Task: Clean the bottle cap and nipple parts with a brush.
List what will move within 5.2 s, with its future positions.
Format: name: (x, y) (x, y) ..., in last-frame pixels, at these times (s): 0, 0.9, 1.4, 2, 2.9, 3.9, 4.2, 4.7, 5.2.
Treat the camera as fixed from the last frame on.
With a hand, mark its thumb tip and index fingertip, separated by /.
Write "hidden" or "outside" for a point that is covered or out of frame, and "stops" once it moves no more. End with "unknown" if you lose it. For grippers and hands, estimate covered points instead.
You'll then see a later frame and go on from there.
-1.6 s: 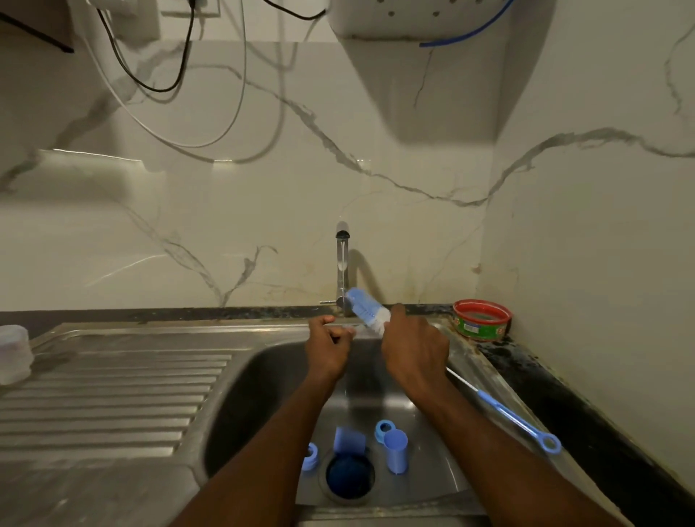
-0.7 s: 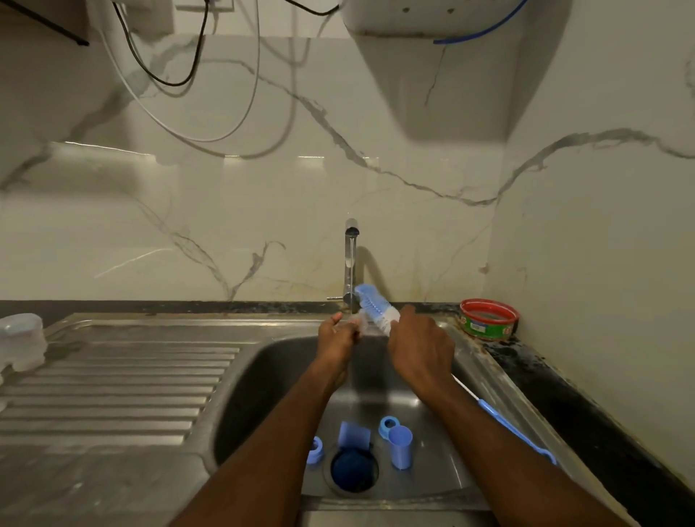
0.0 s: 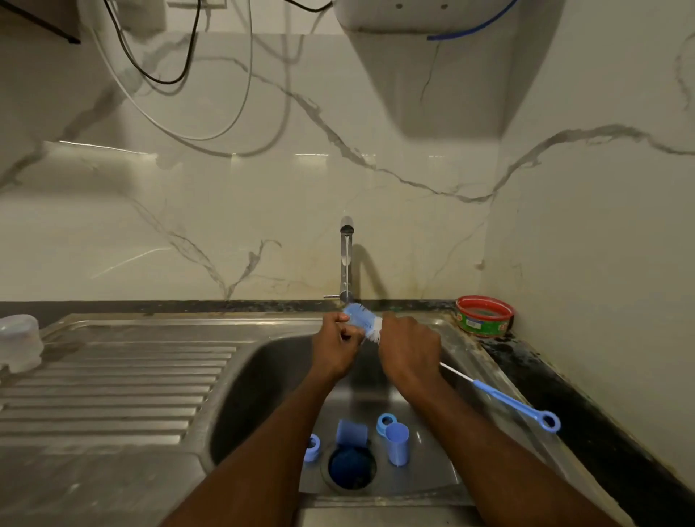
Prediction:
blue and white bottle brush: (418, 352) (436, 345) (450, 362) (456, 356) (450, 332) (442, 358) (437, 347) (445, 366) (437, 349)
clear silicone nipple: (349, 328) (351, 331) (347, 329) (345, 344) (343, 340) (338, 333) (339, 335) stops
left hand: (361, 329)/(348, 317) (358, 335)/(348, 313) (350, 335)/(341, 316) (343, 341)/(343, 333) (350, 348)/(352, 332) (345, 339)/(350, 325) (350, 345)/(349, 329) (348, 346)/(348, 328) (348, 338)/(350, 328)
right hand: (389, 339)/(394, 326) (394, 334)/(408, 315) (407, 338)/(414, 331) (416, 338)/(419, 331) (401, 337)/(407, 332) (393, 334)/(394, 342) (383, 353)/(397, 324) (390, 337)/(394, 350) (384, 343)/(393, 343)

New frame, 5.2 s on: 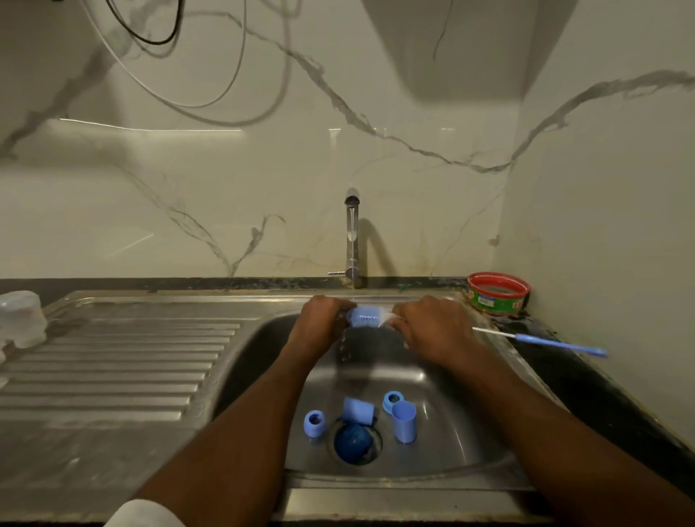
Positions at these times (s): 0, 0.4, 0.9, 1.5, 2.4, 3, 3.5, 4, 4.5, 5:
blue and white bottle brush: (447, 327) (458, 328) (453, 347) (443, 316) (449, 349) (448, 318) (478, 342) (471, 345) (471, 345) (465, 355)
clear silicone nipple: (346, 316) hidden hidden hidden hidden (347, 314) (348, 311) (352, 310) (345, 304) (350, 332)
left hand: (353, 316)/(356, 306) (363, 326)/(364, 310) (356, 317)/(357, 300) (353, 320)/(354, 308) (353, 319)/(358, 305) (353, 319)/(355, 302) (352, 317)/(346, 303) (357, 313)/(353, 300) (353, 309)/(350, 296) (348, 329)/(347, 323)
right hand: (391, 321)/(400, 321) (395, 332)/(399, 301) (397, 319)/(395, 328) (391, 325)/(396, 311) (396, 323)/(398, 333) (389, 313)/(394, 311) (420, 320)/(430, 327) (410, 325)/(423, 332) (410, 324)/(424, 330) (410, 340)/(417, 334)

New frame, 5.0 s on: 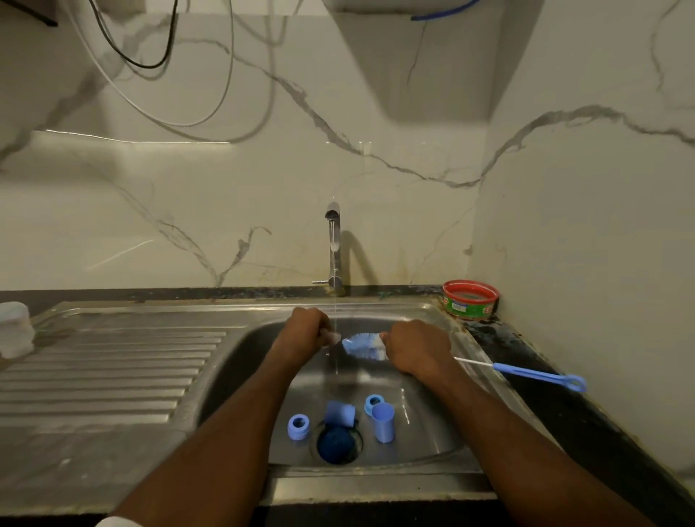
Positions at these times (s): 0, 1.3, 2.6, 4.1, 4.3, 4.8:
blue and white bottle brush: (437, 356) (425, 359) (170, 333) (418, 361) (426, 377) (418, 382)
clear silicone nipple: (331, 338) (313, 370) hidden (17, 369) stops
left hand: (330, 335)/(329, 330) (315, 375)/(316, 359) (5, 340)/outside (304, 391)/(306, 386) (314, 447)/(326, 440) (311, 467)/(323, 461)
right hand: (386, 343)/(393, 338) (373, 340)/(385, 334) (99, 314)/(117, 310) (368, 347)/(374, 343) (383, 368)/(385, 364) (366, 381)/(382, 391)

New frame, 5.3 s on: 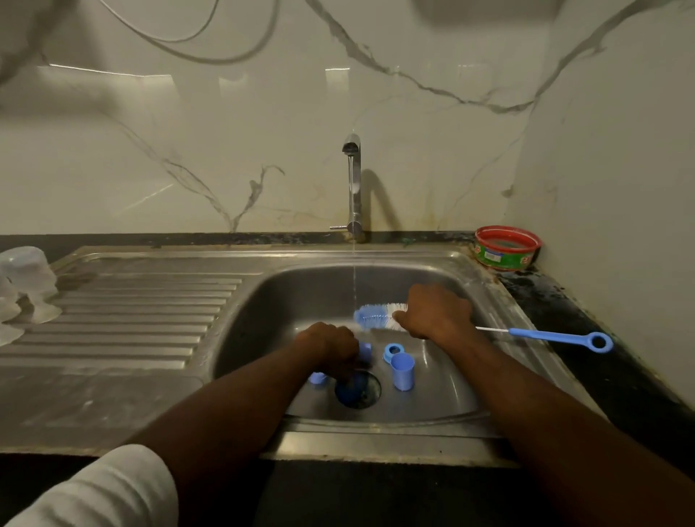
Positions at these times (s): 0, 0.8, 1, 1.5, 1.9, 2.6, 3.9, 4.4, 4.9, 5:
blue and white bottle brush: (456, 326) (460, 325) (460, 324) (467, 322) (466, 323) (456, 327) (461, 324) (451, 313) (435, 305) (428, 306)
clear silicone nipple: hidden hidden hidden hidden hidden hidden (366, 324) (356, 276) stops
dark blue dome cap: (352, 386) (324, 319) (303, 349) (311, 351) (320, 353) stops
light blue cylindrical cap: (364, 352) (364, 352) (364, 352) (355, 387) stops
left hand: (347, 377)/(357, 364) (324, 333)/(328, 306) (301, 350)/(312, 332) (353, 378)/(362, 368) (315, 345)/(315, 339) (306, 401)/(302, 392) (366, 324)/(362, 322) (355, 278)/(352, 284) (355, 268)/(353, 276) (363, 270)/(363, 278)
right hand: (399, 308)/(414, 303) (399, 305)/(417, 297) (400, 305)/(417, 298) (407, 303)/(424, 292) (407, 304)/(423, 295) (392, 313)/(408, 306) (406, 301)/(418, 294) (409, 278)/(420, 271) (394, 282)/(395, 262) (390, 285)/(395, 261)

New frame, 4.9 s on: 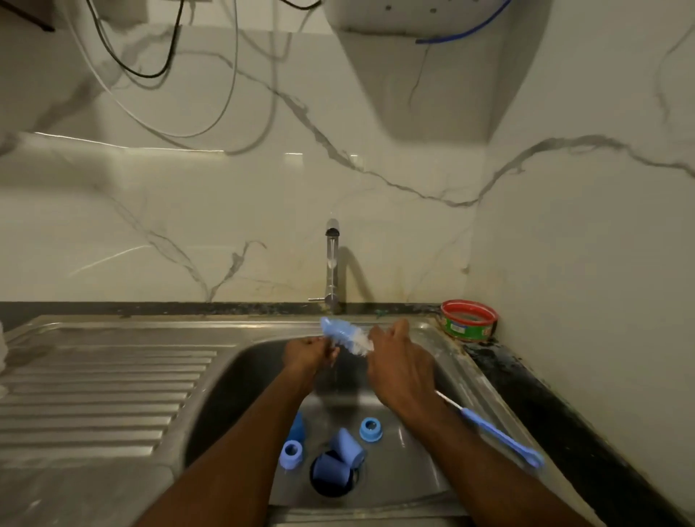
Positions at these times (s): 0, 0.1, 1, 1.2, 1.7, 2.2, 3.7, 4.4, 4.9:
blue and white bottle brush: (410, 376) (404, 377) (396, 372) (392, 366) (398, 362) (407, 355) (395, 352) (398, 366) (396, 367)
clear silicone nipple: (331, 346) (331, 345) (329, 342) (335, 342) (348, 342) (347, 341) (346, 320) (326, 319) (330, 331)
left hand: (333, 339)/(331, 347) (341, 342)/(340, 349) (325, 336)/(325, 345) (339, 340)/(339, 344) (341, 333)/(345, 337) (342, 335)/(345, 338) (344, 320)/(353, 326) (323, 315)/(332, 318) (333, 329)/(330, 335)
right hand: (372, 354)/(373, 334) (369, 357)/(373, 333) (359, 356)/(362, 331) (351, 354)/(357, 336) (365, 346)/(369, 332) (372, 342)/(379, 327) (368, 328)/(378, 320) (365, 347)/(375, 336) (369, 352)/(374, 336)

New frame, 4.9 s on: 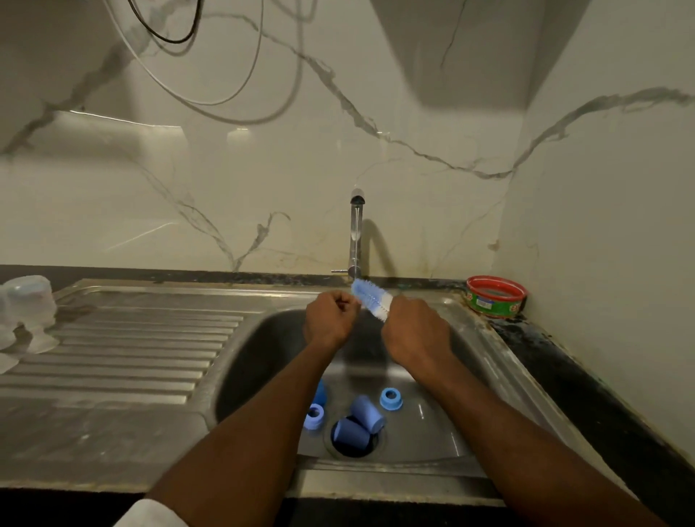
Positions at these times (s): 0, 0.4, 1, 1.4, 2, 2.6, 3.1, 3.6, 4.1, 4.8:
blue and white bottle brush: (418, 337) (424, 336) (420, 329) (414, 333) (421, 327) (430, 326) (447, 331) (443, 331) (443, 334) (460, 330)
clear silicone nipple: (352, 301) (349, 305) (363, 303) (359, 293) (372, 301) (350, 296) (361, 310) (362, 318) (351, 313) (349, 311)
left hand: (355, 299)/(352, 305) (354, 303)/(352, 308) (365, 300)/(369, 307) (360, 287)/(372, 300) (371, 295)/(378, 310) (343, 298)/(348, 307) (361, 310)/(361, 311) (368, 319)/(360, 321) (357, 319)/(348, 306) (351, 318)/(352, 304)
right hand: (391, 321)/(396, 307) (395, 320)/(399, 306) (392, 314)/(398, 301) (388, 313)/(396, 307) (392, 308)/(401, 303) (402, 312)/(412, 297) (414, 321)/(419, 307) (410, 316)/(419, 307) (415, 313)/(419, 311) (411, 311)/(418, 302)

